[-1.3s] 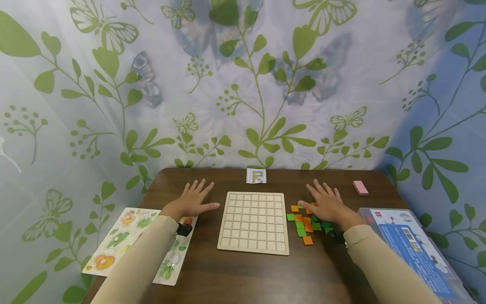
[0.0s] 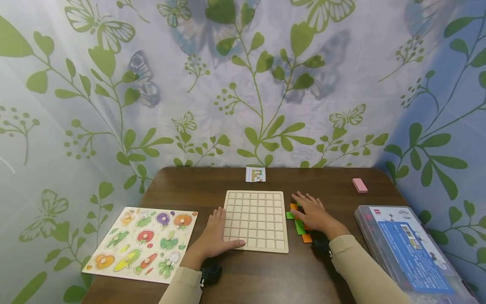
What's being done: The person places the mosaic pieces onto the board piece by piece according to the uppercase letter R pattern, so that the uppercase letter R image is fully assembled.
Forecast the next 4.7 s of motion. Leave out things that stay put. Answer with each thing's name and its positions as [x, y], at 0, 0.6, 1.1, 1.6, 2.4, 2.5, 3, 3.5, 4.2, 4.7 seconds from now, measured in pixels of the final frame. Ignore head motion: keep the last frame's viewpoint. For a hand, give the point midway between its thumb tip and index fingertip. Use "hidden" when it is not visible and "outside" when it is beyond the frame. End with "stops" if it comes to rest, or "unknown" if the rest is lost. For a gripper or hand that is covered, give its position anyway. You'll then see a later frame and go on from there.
orange square mosaic tile: [293, 206] [293, 206] [293, 206] [293, 206] [293, 206] [293, 206] [292, 205] [291, 202] [274, 197] [260, 197]
right hand: [296, 203] [296, 206] [296, 206] [297, 207] [297, 206] [297, 206] [295, 207] [294, 203] [277, 198] [263, 199]

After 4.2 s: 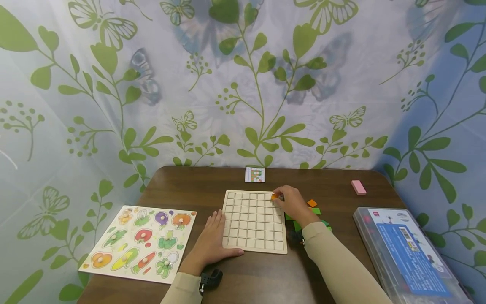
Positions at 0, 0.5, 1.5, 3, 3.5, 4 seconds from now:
orange square mosaic tile: [274, 198] [260, 198] [245, 202] stops
right hand: [277, 198] [262, 199] [247, 203] [255, 200] [271, 197] [292, 195]

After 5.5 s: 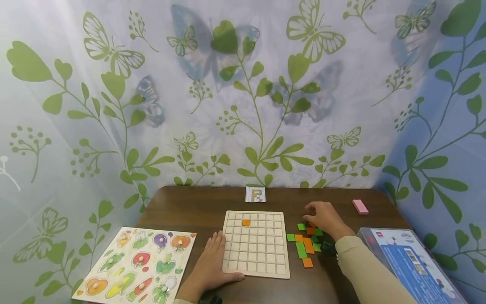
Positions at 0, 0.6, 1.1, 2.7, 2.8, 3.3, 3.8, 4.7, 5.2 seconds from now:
green square mosaic tile: [301, 226] [301, 226] [301, 226] [301, 226] [301, 225] [301, 224] [301, 223] [292, 222] [281, 221]
right hand: [309, 215] [310, 219] [306, 222] [304, 227] [304, 227] [304, 226] [303, 226] [293, 223] [283, 222]

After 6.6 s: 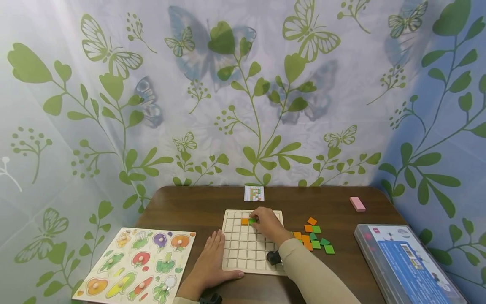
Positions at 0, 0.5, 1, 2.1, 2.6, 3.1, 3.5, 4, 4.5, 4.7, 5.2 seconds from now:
right hand: [254, 223] [254, 222] [258, 222] [283, 219] [299, 216] [308, 214] [311, 215] [311, 218] stops

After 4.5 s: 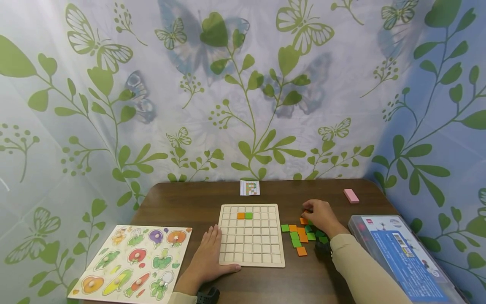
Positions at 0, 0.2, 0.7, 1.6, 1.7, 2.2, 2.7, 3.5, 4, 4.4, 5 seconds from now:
orange square mosaic tile: [306, 212] [306, 212] [305, 212] [305, 212] [305, 212] [303, 212] [293, 210] [274, 211] [263, 213] [255, 215] [255, 215]
right hand: [307, 212] [307, 213] [308, 214] [308, 215] [308, 214] [304, 213] [294, 211] [276, 213] [263, 216] [256, 217] [257, 216]

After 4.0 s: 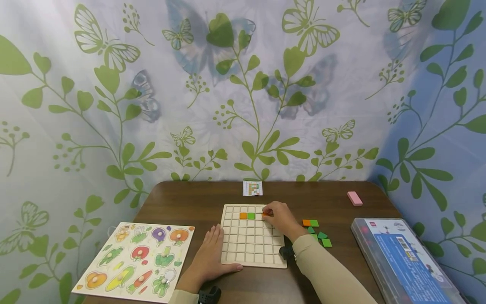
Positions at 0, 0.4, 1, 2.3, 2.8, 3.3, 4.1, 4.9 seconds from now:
right hand: [266, 217] [259, 217] [260, 216] [299, 217] [307, 221] [309, 225] [313, 230] [313, 231]

